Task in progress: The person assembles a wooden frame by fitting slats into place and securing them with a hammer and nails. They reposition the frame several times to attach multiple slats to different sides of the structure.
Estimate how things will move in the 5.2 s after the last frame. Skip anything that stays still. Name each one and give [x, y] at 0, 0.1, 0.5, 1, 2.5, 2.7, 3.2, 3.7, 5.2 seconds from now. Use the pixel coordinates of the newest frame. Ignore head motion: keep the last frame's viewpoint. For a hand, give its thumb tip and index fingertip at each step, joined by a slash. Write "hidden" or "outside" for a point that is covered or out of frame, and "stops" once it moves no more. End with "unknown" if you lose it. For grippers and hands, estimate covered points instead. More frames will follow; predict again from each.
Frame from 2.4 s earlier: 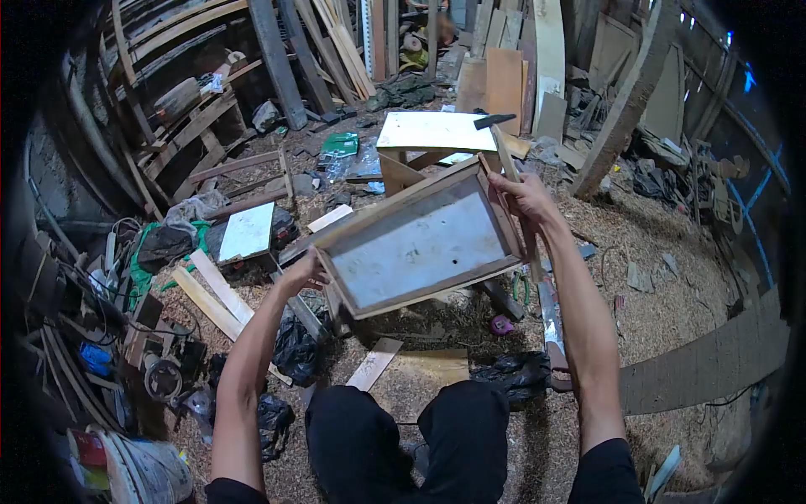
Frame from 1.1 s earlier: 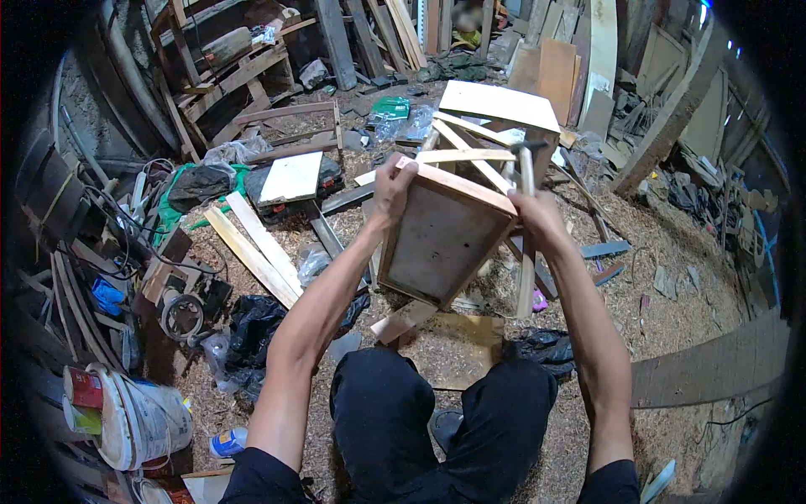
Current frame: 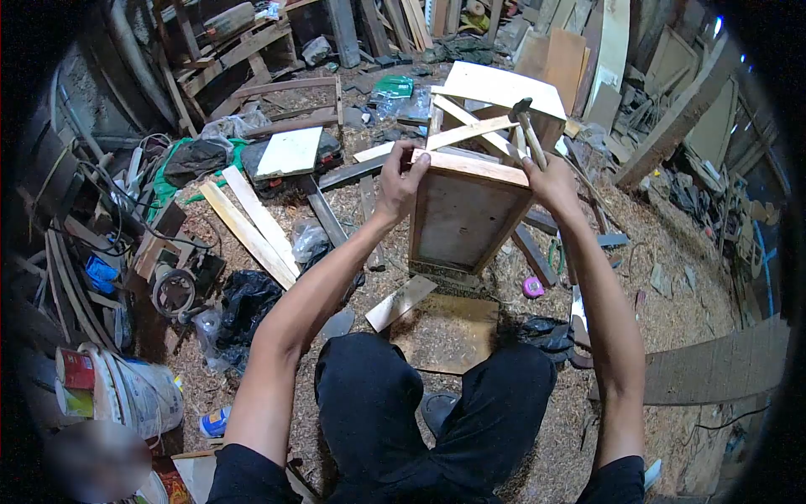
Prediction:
hammer with wooden handle: [539, 157] [537, 143] [358, 164] [256, 298] [296, 146] [411, 96] [543, 169] [583, 206] [557, 138]
left hand: [426, 153]/[420, 148] [426, 157]/[418, 147] [286, 196]/[284, 192] [246, 324]/[239, 319] [277, 155]/[290, 157] [383, 102]/[394, 102] [438, 122]/[439, 116] [512, 148]/[512, 148] [430, 94]/[432, 94]
right hand: [528, 162]/[532, 161] [536, 156]/[539, 146] [343, 173]/[348, 159] [254, 307]/[255, 302] [295, 158]/[307, 153] [398, 105]/[414, 109] [513, 177]/[530, 169] [554, 181]/[558, 182] [522, 137]/[533, 131]

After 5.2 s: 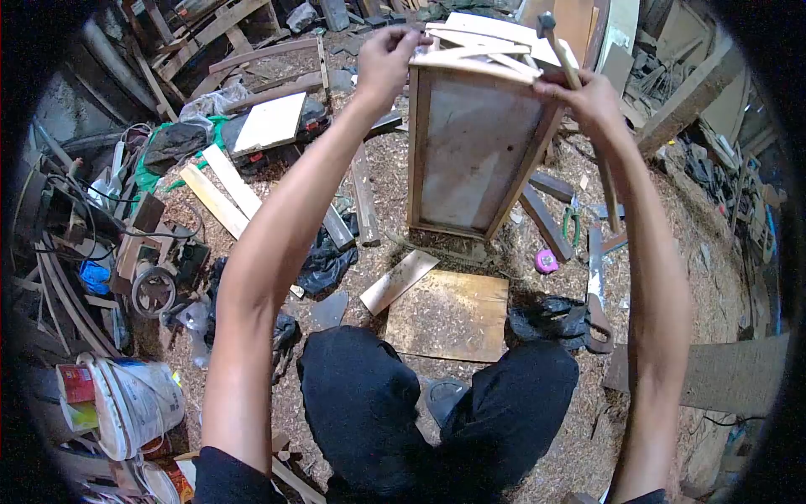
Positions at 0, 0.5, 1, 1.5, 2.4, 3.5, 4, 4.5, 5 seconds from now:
wooden frame with white panel and crossed slats: [476, 136] [489, 157] [497, 159] [498, 160] [494, 156] [490, 155] [488, 157] stops
hammer with wooden handle: [579, 91] [578, 129] [585, 140] [589, 156] [547, 164] [538, 167] [534, 172] [540, 161] [537, 159]
left hand: [417, 36]/[419, 37] [445, 111]/[447, 111] [465, 120]/[461, 115] [474, 130]/[468, 122] [468, 133]/[464, 123] [467, 131]/[458, 124] stops
right hand: [537, 88]/[549, 82] [548, 140]/[555, 126] [558, 155]/[569, 140] [572, 154]/[576, 154] [553, 206]/[549, 152] [556, 194]/[552, 140] [544, 207]/[535, 157] [554, 195]/[544, 140] [548, 196]/[536, 139]

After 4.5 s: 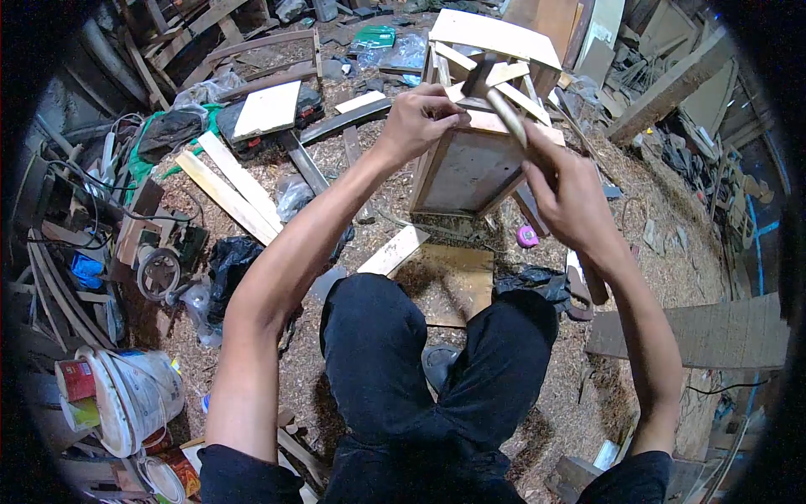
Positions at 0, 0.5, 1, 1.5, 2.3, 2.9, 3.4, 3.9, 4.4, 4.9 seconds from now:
hammer with wooden handle: [524, 141] [522, 139] [533, 141] [530, 149] [528, 135] [521, 146] [534, 158] [520, 146] [517, 149] [511, 154]
left hand: [463, 120]/[457, 111] [461, 118]/[454, 111] [466, 130]/[464, 118] [441, 140]/[464, 114] [443, 137]/[464, 117] [439, 137]/[461, 114] [441, 99]/[439, 111] stops
right hand: [534, 166]/[527, 126] [530, 166]/[521, 125] [544, 165]/[534, 119] [537, 172]/[528, 136] [538, 162]/[530, 117] [532, 169]/[522, 127] [539, 180]/[533, 142] [532, 167]/[522, 127] stops

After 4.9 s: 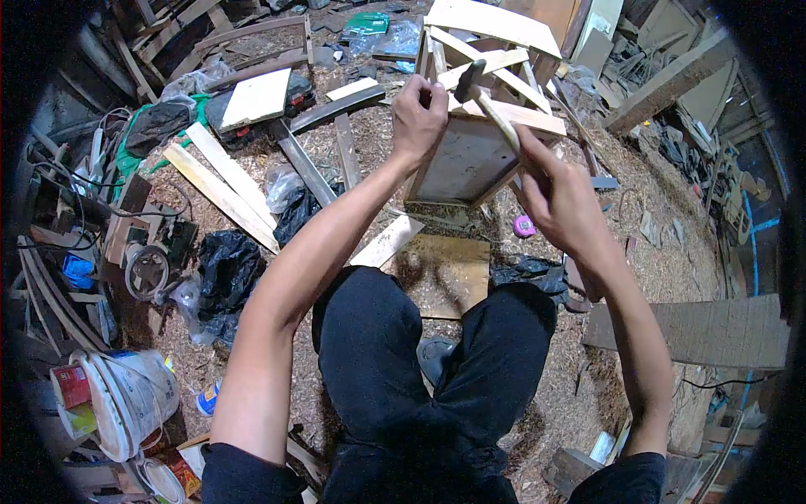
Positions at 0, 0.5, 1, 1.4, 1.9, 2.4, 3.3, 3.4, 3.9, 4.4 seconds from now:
hammer with wooden handle: [516, 144] [536, 127] [528, 131] [537, 124] [525, 125] [515, 140] [520, 126] stops

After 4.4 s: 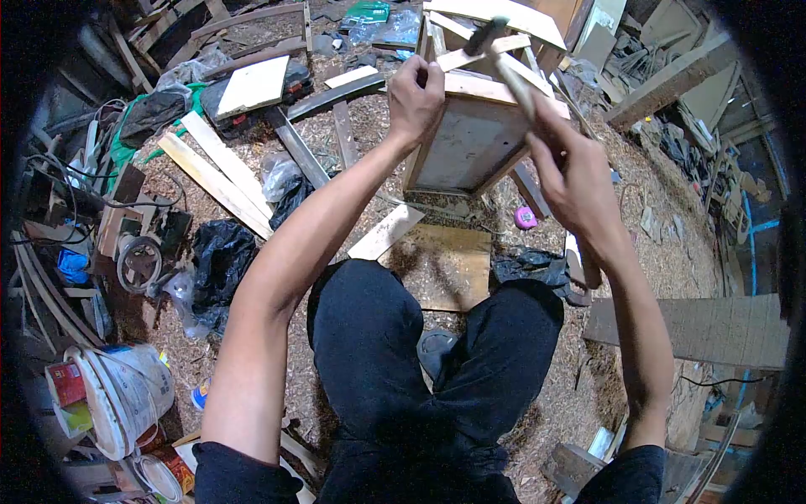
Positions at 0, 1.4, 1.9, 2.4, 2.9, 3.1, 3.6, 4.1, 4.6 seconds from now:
wooden frame with white panel and crossed slats: [475, 116] [484, 102] [476, 110] [455, 146] [454, 139] [454, 135] [448, 115] [439, 121] [444, 153]
hammer with wooden handle: [531, 113] [581, 122] [563, 97] [553, 95] [543, 85] [540, 95] [526, 125] [514, 108] [512, 147]
left hand: [435, 65]/[428, 79] [431, 71]/[428, 80] [429, 13]/[417, 21] [416, 3]/[418, 13] [416, 8]/[398, 28] [413, 70]/[399, 81] [403, 64]/[398, 79] [388, 91]/[384, 118] [395, 121]/[407, 137]
right hand: [538, 144]/[532, 97] [567, 135]/[570, 129] [555, 78]/[542, 83] [540, 74]/[532, 93] [530, 66]/[526, 86] [530, 78]/[519, 86] [514, 115]/[518, 108] [499, 103]/[501, 105] [497, 134]/[497, 134]

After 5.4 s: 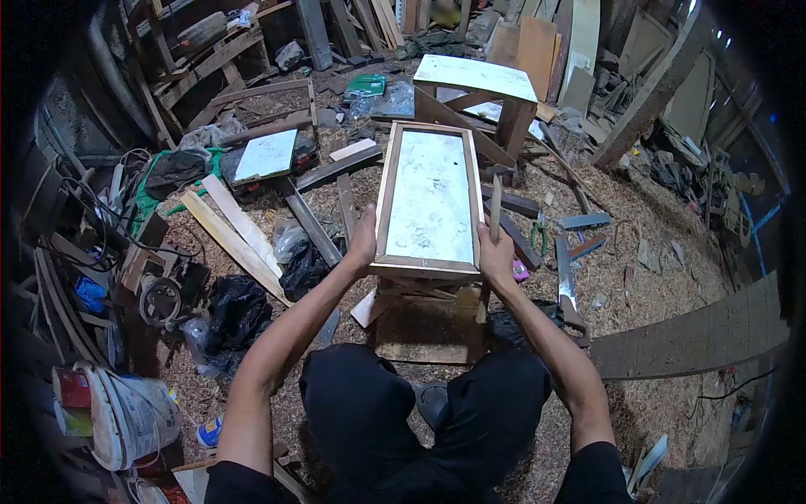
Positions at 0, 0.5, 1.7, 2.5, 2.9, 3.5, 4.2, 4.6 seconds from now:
wooden frame with white panel and crossed slats: [428, 220] [431, 214] [437, 144] [430, 237] [435, 233] [440, 218] stops
hammer with wooden handle: [494, 227] [503, 205] [503, 159] [504, 182] [502, 184] [538, 209] [539, 215] [540, 225]
left hand: [369, 202]/[390, 211] [366, 176]/[396, 187] [372, 157]/[393, 162] [401, 134]/[411, 158] [382, 248]/[370, 259] [369, 187]/[366, 171] [361, 178]/[361, 190] [361, 170]/[359, 185]
right hand: [481, 225]/[483, 220] [492, 191]/[481, 198] [494, 153]/[488, 147] [487, 168]/[484, 161] [491, 178]/[489, 172] [531, 190]/[529, 198] [531, 196]/[531, 198] [529, 210]/[529, 212]

